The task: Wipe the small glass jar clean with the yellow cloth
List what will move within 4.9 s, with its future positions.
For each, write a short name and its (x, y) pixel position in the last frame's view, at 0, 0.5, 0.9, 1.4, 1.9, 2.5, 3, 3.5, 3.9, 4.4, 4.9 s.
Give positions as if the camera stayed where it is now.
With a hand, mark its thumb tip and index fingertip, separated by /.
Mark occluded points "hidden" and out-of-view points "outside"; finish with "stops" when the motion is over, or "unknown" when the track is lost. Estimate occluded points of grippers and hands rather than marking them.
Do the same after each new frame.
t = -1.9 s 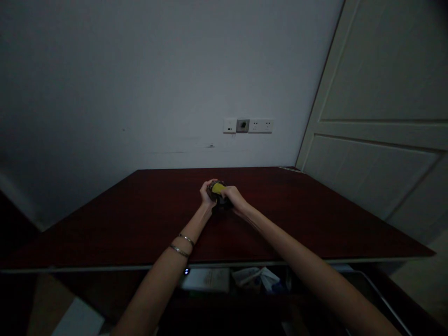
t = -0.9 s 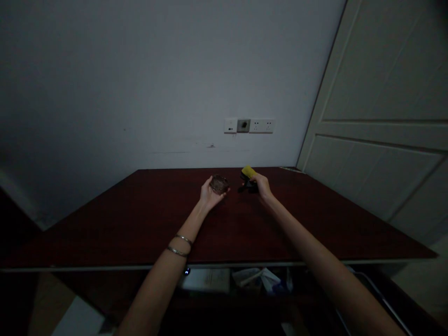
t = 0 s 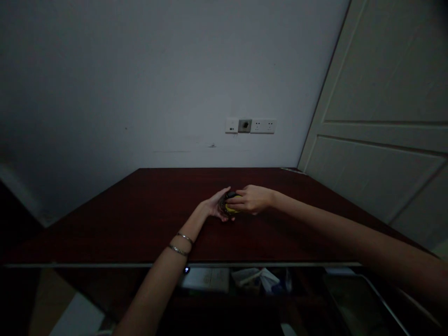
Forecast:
small round glass jar: (225, 204) (224, 197) (223, 194) (218, 190) (218, 189) (223, 195) (221, 193) (217, 192) (221, 189) (221, 191) (221, 193)
yellow and dark grey cloth: (232, 203) (231, 196) (228, 197) (229, 185) (242, 175) (226, 187) (225, 192) (223, 189) (242, 186) (237, 185) (223, 187)
left hand: (230, 189)/(236, 205) (226, 186)/(231, 198) (221, 181)/(228, 189) (213, 179)/(225, 182) (212, 181)/(223, 181) (218, 184)/(230, 192) (213, 185)/(225, 189) (210, 185)/(217, 184) (213, 184)/(221, 182) stops
right hand: (243, 210)/(229, 209) (238, 203)/(226, 198) (230, 202)/(230, 202) (234, 189)/(226, 186) (243, 172)/(241, 169) (224, 191)/(218, 179) (225, 196)/(220, 190) (224, 190)/(219, 186) (246, 178)/(243, 186) (240, 180)/(236, 181) (226, 190)/(219, 182)

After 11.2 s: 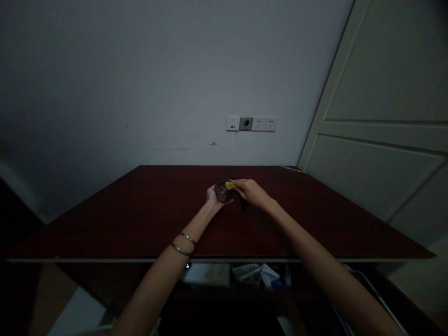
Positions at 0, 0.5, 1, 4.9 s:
yellow and dark grey cloth: (232, 188) (226, 192) (211, 197) (212, 187)
right hand: (234, 189)/(228, 186) (229, 197)/(224, 189) (215, 201)/(208, 194) (217, 190)/(210, 182)

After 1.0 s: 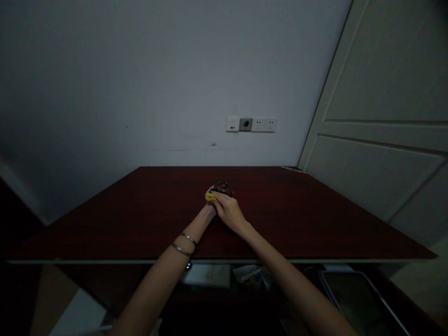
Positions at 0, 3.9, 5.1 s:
yellow and dark grey cloth: (211, 198) (212, 188) (230, 185)
right hand: (215, 202)/(209, 194) (217, 191)/(210, 183) (232, 187)/(225, 183)

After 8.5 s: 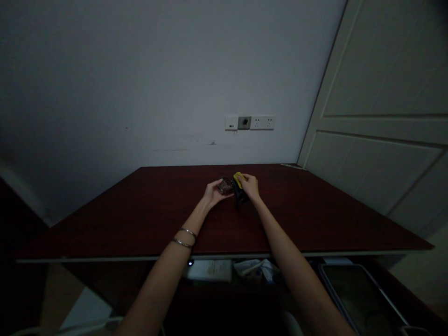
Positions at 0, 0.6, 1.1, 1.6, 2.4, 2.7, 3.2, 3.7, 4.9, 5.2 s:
yellow and dark grey cloth: (239, 185) (240, 184) (239, 186) (238, 187) (235, 191) (238, 187) (241, 183) (238, 182) (226, 178) (232, 178)
left hand: (222, 181)/(226, 180) (226, 182)/(229, 181) (224, 180)/(226, 181) (222, 177)/(223, 180) (227, 182)/(222, 177) (229, 184)/(224, 180) (231, 188)/(226, 181) (230, 190)/(226, 181) stops
right hand: (239, 176)/(238, 174) (239, 176)/(239, 174) (239, 177)/(238, 175) (238, 178)/(237, 176) (236, 183)/(233, 184) (240, 179)/(237, 180) (245, 172)/(243, 174) (242, 169)/(242, 173) (222, 180)/(220, 174) (225, 175)/(224, 173)

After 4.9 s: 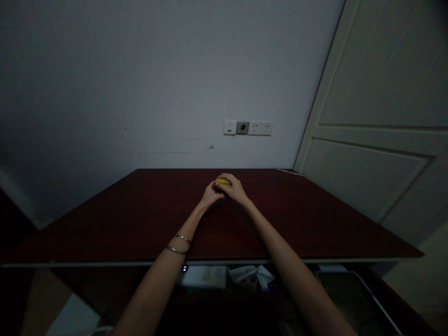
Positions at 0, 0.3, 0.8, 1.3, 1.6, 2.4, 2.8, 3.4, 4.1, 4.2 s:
yellow and dark grey cloth: (223, 183) (229, 182) (229, 182) (226, 182) (232, 185) stops
right hand: (219, 184)/(218, 179) (222, 179)/(222, 178) (222, 178)/(221, 177) (223, 181)/(222, 177) (228, 179)/(226, 178) stops

